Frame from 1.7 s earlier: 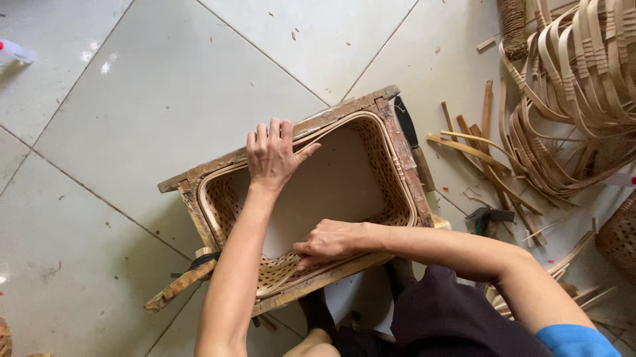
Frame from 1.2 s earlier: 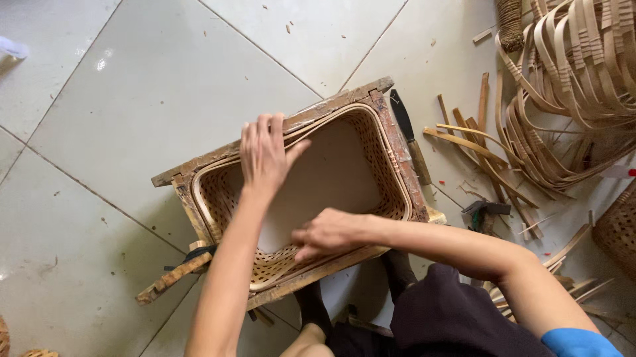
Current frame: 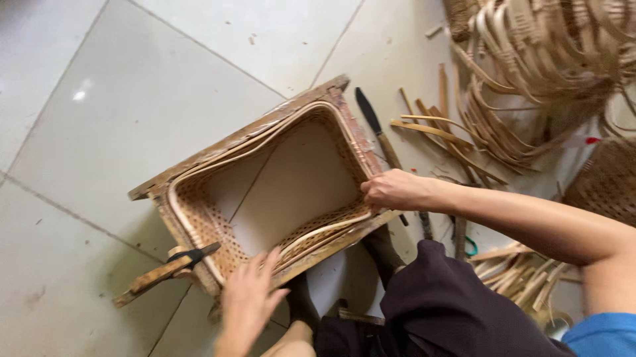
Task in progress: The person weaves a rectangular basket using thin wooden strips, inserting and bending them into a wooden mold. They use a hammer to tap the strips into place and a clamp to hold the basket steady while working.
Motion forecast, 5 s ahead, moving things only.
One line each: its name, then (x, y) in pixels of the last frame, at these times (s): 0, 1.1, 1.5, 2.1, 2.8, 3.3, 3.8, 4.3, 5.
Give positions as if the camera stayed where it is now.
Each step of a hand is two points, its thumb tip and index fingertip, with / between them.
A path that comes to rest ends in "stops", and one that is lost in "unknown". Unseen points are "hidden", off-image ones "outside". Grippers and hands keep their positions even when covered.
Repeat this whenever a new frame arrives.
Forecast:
wooden mold with woven basket: (270, 193) (255, 178) (252, 180) (247, 179) (218, 186) (282, 211) (289, 203) (290, 223) (290, 223)
long pale wooden strip: (432, 132) (432, 132) (432, 132) (432, 132) (432, 132) (489, 175) (422, 178) (322, 182) (290, 182)
left hand: (281, 289)/(271, 253) (296, 233)/(293, 216) (294, 226)/(293, 220) (255, 264)/(250, 214) (322, 205)/(298, 176) (360, 239)/(356, 222) (365, 232)/(362, 217) (373, 222)/(366, 206) (345, 200)/(345, 196)
right hand: (376, 210)/(380, 204) (352, 208)/(354, 204) (344, 199)/(348, 197) (375, 221)/(365, 207) (485, 180)/(495, 166) (538, 196)/(542, 185) (418, 96)/(405, 77) (246, 143)/(262, 137) (246, 152)/(240, 138)

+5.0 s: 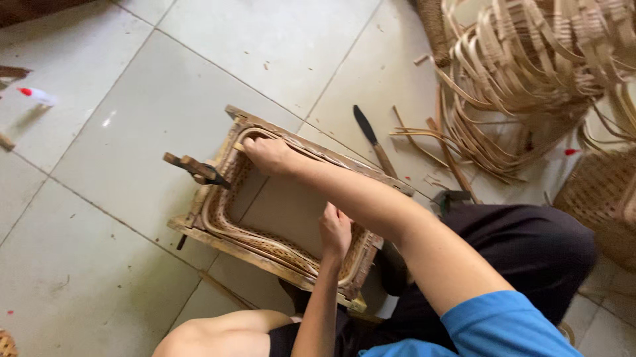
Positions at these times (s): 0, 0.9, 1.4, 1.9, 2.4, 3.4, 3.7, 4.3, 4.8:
long curved wooden strip: (429, 142) (429, 142) (429, 142) (462, 150) (292, 190) (278, 208) (283, 206) (286, 206) (284, 201)
left hand: (342, 201)/(342, 199) (338, 203)/(338, 211) (321, 272)/(318, 261) (331, 261)/(331, 240) (359, 253)/(346, 230) (329, 233)/(322, 221) (322, 226)/(319, 215) (321, 227)/(316, 215) (321, 225)/(314, 211)
right hand: (257, 157)/(252, 145) (344, 126)/(338, 113) (456, 180)/(461, 178) (494, 174)/(491, 170) (260, 173)/(246, 171) (231, 189)/(224, 175) (232, 187)/(231, 178) (237, 187)/(239, 181) (240, 193)/(237, 183)

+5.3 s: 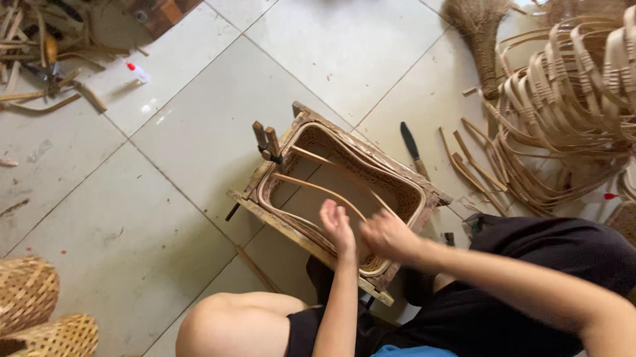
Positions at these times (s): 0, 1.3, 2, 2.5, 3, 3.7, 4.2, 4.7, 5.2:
wooden mold with woven basket: (338, 201) (341, 166) (340, 185) (347, 184) (356, 173) stops
hammer with wooden handle: (502, 279) (502, 279) (502, 279) (494, 267) (509, 253) (484, 210) (499, 196) (472, 149) (459, 159)
long curved wooden strip: (330, 192) (367, 168) stops
left hand: (336, 202)/(332, 194) (323, 220)/(328, 176) (342, 258)/(341, 222) (356, 258)/(354, 225) (363, 252)/(363, 218) (362, 252)/(363, 220) (377, 221)/(367, 193) (358, 143)/(342, 129) (353, 138)/(354, 135)
right hand: (363, 241)/(362, 230) (527, 188)/(522, 156) (455, 209)/(458, 196) (483, 228)/(500, 219) (492, 246)/(499, 246) (444, 220)/(421, 196) (467, 200)/(433, 185) (448, 155)/(426, 139) (446, 167)/(450, 141)

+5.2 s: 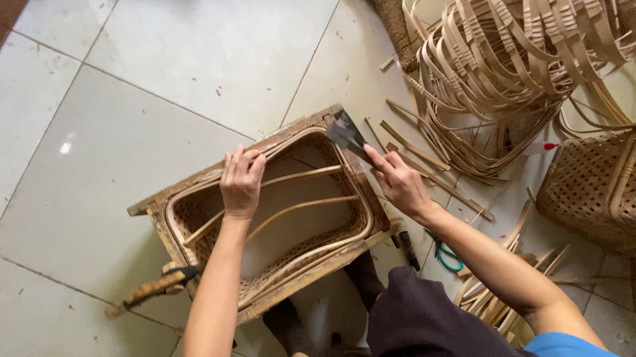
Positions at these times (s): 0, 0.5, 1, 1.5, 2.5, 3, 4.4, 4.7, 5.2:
hammer with wooden handle: (383, 169) (309, 161) (219, 197) (267, 263) (467, 265) (415, 260) stops
short thin wooden strip: (414, 147) (414, 147) (414, 147) (414, 147) (414, 147) (414, 147) (336, 199) (332, 198) (330, 195)
left hand: (263, 160)/(261, 156) (264, 155)/(262, 149) (266, 161)/(269, 145) (203, 300)/(192, 288) (334, 269)/(318, 237) (327, 255)/(321, 251) (335, 268)/(323, 256) (331, 263)/(322, 255) (278, 172)/(262, 155)
right hand: (375, 169)/(371, 141) (322, 161)/(301, 136) (241, 193)/(186, 194) (307, 240)/(272, 234) (450, 250)/(460, 240) (426, 215)/(432, 203) (309, 132)/(305, 140) (306, 134)/(301, 146) (292, 145)/(300, 148)

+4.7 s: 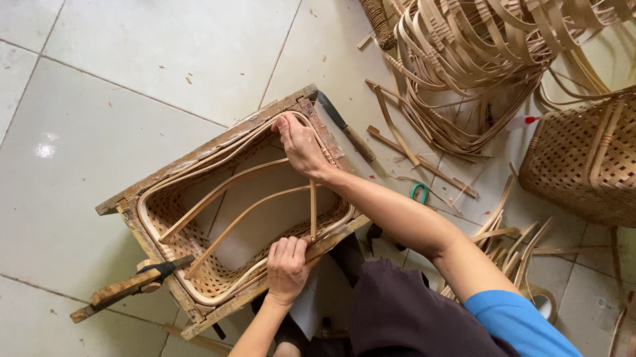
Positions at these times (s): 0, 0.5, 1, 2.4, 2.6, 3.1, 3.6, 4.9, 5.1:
short thin wooden strip: (312, 181) (310, 179) (311, 179) (307, 184) (308, 179) (303, 168) stops
short wooden strip: (394, 126) (394, 126) (394, 126) (394, 126) (394, 126) (374, 101) (297, 172) (280, 189) (280, 189)
left hand: (315, 247)/(305, 240) (255, 158)/(236, 141) (244, 147)/(237, 142) (249, 147)/(220, 141) (250, 172)/(222, 150) (297, 272)/(277, 248) (298, 267)/(279, 254) (224, 150)/(221, 148) (225, 150)/(221, 149)
right hand: (280, 117)/(278, 130) (269, 130)/(278, 132) (272, 138)/(280, 139) (266, 143)/(272, 142) (281, 133)/(283, 127) (366, 96)/(370, 89) (268, 109)/(260, 108) (253, 157)/(257, 156) (254, 157)/(257, 156)

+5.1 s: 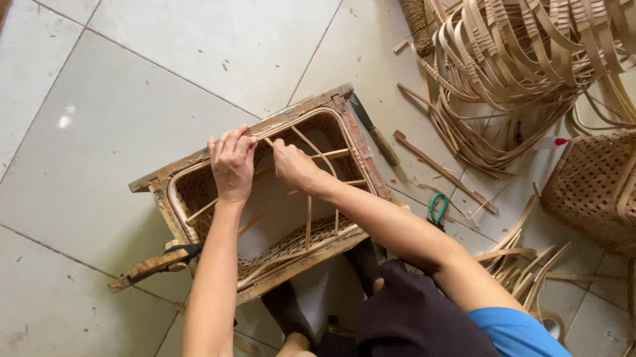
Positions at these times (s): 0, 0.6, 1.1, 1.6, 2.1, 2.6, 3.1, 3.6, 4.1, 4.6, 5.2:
short brown wooden strip: (422, 100) (422, 100) (422, 100) (422, 100) (422, 100) (416, 107) (369, 36) (294, 205) (296, 203) (298, 201) (288, 214)
left hand: (254, 144)/(250, 142) (286, 279)/(266, 253) (286, 272)/(268, 249) (288, 273)/(270, 253) (283, 279)/(269, 258) (298, 286)/(282, 269) (302, 283)/(289, 264) (306, 275)/(290, 260) (257, 187)/(246, 180) (243, 152)/(239, 151) (232, 166)/(233, 161)
right hand: (280, 153)/(283, 153) (292, 271)/(275, 248) (303, 264)/(277, 250) (305, 268)/(279, 254) (296, 267)/(275, 257) (401, 108)/(405, 80) (371, 53)/(361, 47) (266, 143)/(264, 147) (262, 153)/(265, 149) (267, 162)/(269, 158) (253, 182)/(252, 166)

